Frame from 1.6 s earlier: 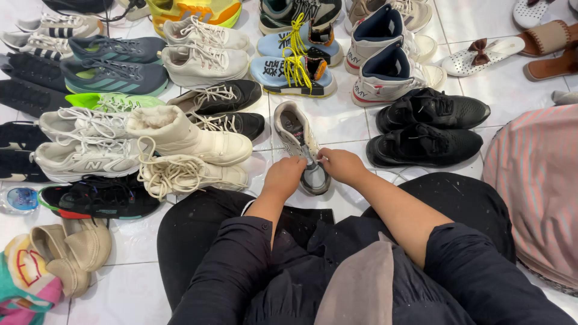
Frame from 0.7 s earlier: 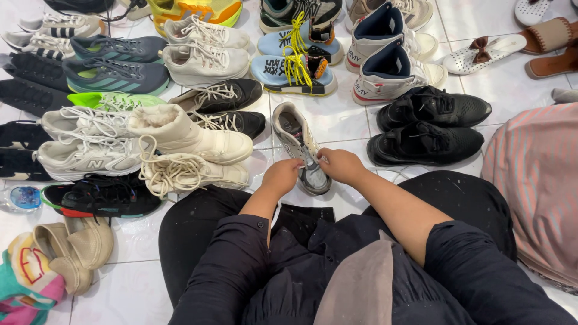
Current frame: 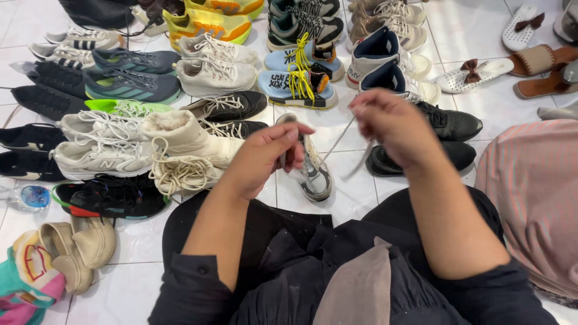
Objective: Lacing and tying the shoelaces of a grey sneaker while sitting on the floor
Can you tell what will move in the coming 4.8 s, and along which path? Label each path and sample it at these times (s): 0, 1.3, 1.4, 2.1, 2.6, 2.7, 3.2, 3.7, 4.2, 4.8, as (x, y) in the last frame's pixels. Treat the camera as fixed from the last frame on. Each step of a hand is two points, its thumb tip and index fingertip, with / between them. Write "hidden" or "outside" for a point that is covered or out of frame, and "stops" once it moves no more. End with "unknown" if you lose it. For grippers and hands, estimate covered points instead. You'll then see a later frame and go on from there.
grey sneaker: (308, 161) (308, 161) (308, 161) (301, 154) (300, 153) (300, 153) (300, 153) (300, 152) (301, 152) (301, 158)
white shoelace: (331, 151) (363, 195) (358, 193) (312, 195) (311, 191) (311, 191) (309, 187) (309, 184) (289, 160) (207, 198)
left hand: (297, 133)/(311, 129) outside outside (298, 181)/(294, 177) (305, 176)/(303, 174) (306, 177)/(303, 175) (306, 176)/(303, 174) (303, 172)/(302, 174) (228, 148)/(228, 144) (21, 254)/(5, 246)
right hand: (356, 111)/(353, 103) outside outside/(507, 23) (320, 168)/(319, 167) (314, 171)/(315, 169) (313, 171)/(314, 169) (312, 171)/(312, 168) (311, 166)/(312, 165) (320, 159)/(317, 162) (326, 166)/(310, 170)

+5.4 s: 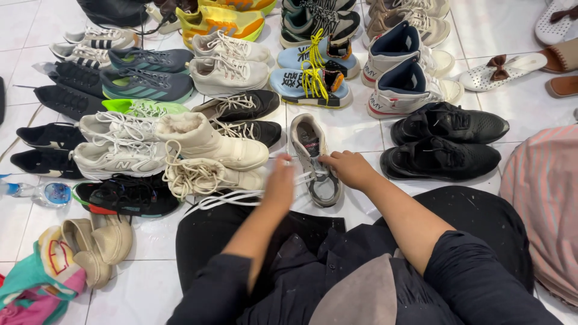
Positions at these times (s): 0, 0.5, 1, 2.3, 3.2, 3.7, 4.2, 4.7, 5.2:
white shoelace: (253, 193) (270, 192) (272, 191) (265, 185) stops
left hand: (289, 166)/(291, 161) (319, 168)/(323, 159) (320, 172)/(326, 170) (321, 168)/(324, 162) (321, 169)/(321, 170) (324, 170)/(319, 169) stops
right hand: (336, 166)/(322, 161) (336, 170)/(328, 163) (336, 173)/(328, 164) (332, 175)/(333, 172) (333, 175)/(336, 172) (333, 173)/(337, 172) (334, 169)/(333, 164) stops

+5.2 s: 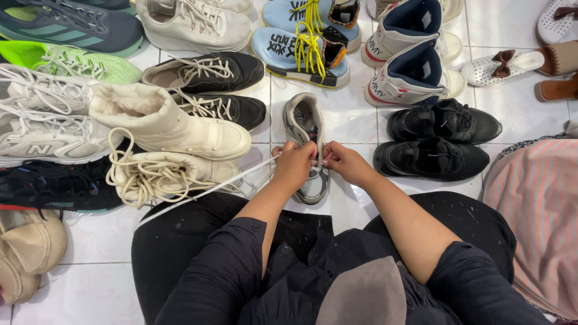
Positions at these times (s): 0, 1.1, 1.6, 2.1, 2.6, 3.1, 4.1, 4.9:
white shoelace: (246, 172) (355, 170) (337, 164) (326, 161) (315, 168) (248, 184) (312, 163) (304, 158)
left hand: (316, 161)/(310, 160) (287, 169)/(314, 147) (296, 168)/(311, 157) (292, 182)/(287, 163) (310, 175)/(313, 153) (297, 163)/(308, 154) (301, 156)/(306, 152) (280, 135)/(280, 133)
right hand: (324, 164)/(324, 157) outside unknown

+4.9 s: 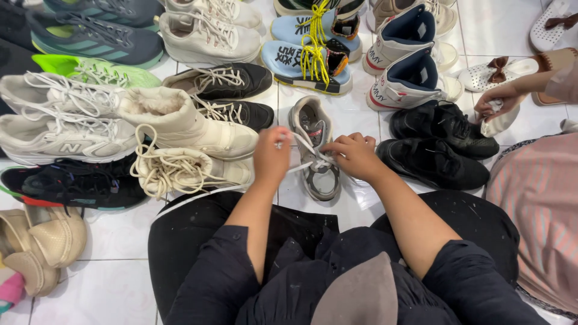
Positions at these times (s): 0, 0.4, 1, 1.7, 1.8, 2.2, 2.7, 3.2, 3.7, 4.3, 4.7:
grey sneaker: (315, 149) (316, 150) (332, 159) (323, 148) (322, 150) (317, 147) (313, 144) stops
white shoelace: (312, 159) (273, 155) (282, 196) (357, 162) (352, 160) (319, 162) (314, 164) (313, 163) (313, 162) (313, 164) (307, 155)
left hand: (290, 138)/(289, 136) (88, 150)/(67, 151) (170, 166)/(165, 160) (310, 174)/(310, 156) (309, 170)/(313, 151) (307, 168)/(311, 148) (307, 165)/(309, 148) (306, 163)/(306, 152) (308, 163)/(306, 152) (306, 163)/(305, 147) (290, 154)/(293, 145)
right hand: (335, 156)/(324, 150) (349, 155)/(320, 152) (318, 170)/(308, 141) outside (533, 106)/(529, 92) (326, 149)/(323, 148) (314, 155)/(316, 153) (311, 158)/(313, 155) (314, 157)/(318, 155) (314, 153)/(314, 150) (322, 145)/(318, 143)

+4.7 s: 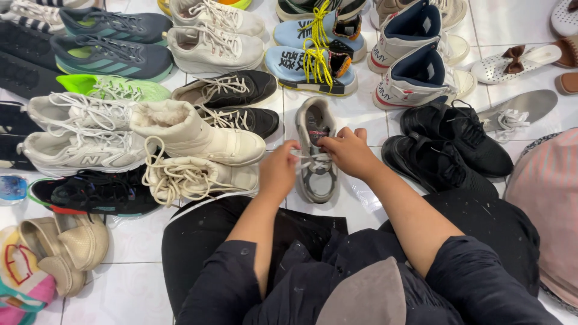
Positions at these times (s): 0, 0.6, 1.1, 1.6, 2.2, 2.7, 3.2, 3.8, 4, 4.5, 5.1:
grey sneaker: (317, 150) (320, 152) (317, 162) (316, 166) (315, 164) (316, 164) (323, 163) (325, 168) (325, 166) (324, 170) (329, 166)
white shoelace: (312, 160) (257, 168) (298, 188) (310, 177) (308, 177) (314, 179) (314, 174) (314, 206) (308, 244) (336, 304) (323, 177)
left hand: (295, 159)/(297, 150) outside (229, 179)/(224, 167) (303, 175)/(300, 177) (292, 176)/(288, 177) (305, 186)/(300, 170) (303, 182)/(301, 173) (281, 216)/(291, 208) (236, 290)/(245, 274) (205, 269)/(234, 266) (309, 174)/(308, 169)
right hand: (327, 149)/(323, 147) (341, 155)/(321, 152) (325, 164)/(321, 157) (327, 166)/(319, 154) (324, 162)/(320, 156) (313, 152)/(310, 139) (326, 153)/(323, 139) (334, 154)/(326, 139) (335, 154)/(326, 138) (330, 161)/(325, 138) (351, 183)/(345, 162)

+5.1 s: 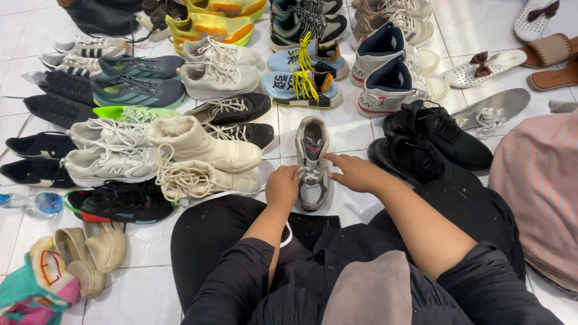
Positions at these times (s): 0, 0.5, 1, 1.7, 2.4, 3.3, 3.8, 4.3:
white shoelace: (310, 175) (311, 175) (312, 172) (314, 176) (316, 178) (317, 181) (334, 155) (356, 171)
left hand: (297, 173)/(297, 169) (300, 169)/(303, 165) (303, 169)/(304, 165) (308, 172)/(309, 169) (313, 172)/(315, 172) (313, 173)/(314, 172) (310, 167)/(312, 177) (307, 172)/(311, 171)
right hand: (329, 174)/(324, 157) (323, 160)/(319, 146) (320, 161)/(317, 146) (319, 161)/(317, 147) (320, 168)/(318, 164) (321, 173)/(324, 172) (505, 64)/(501, 69) outside

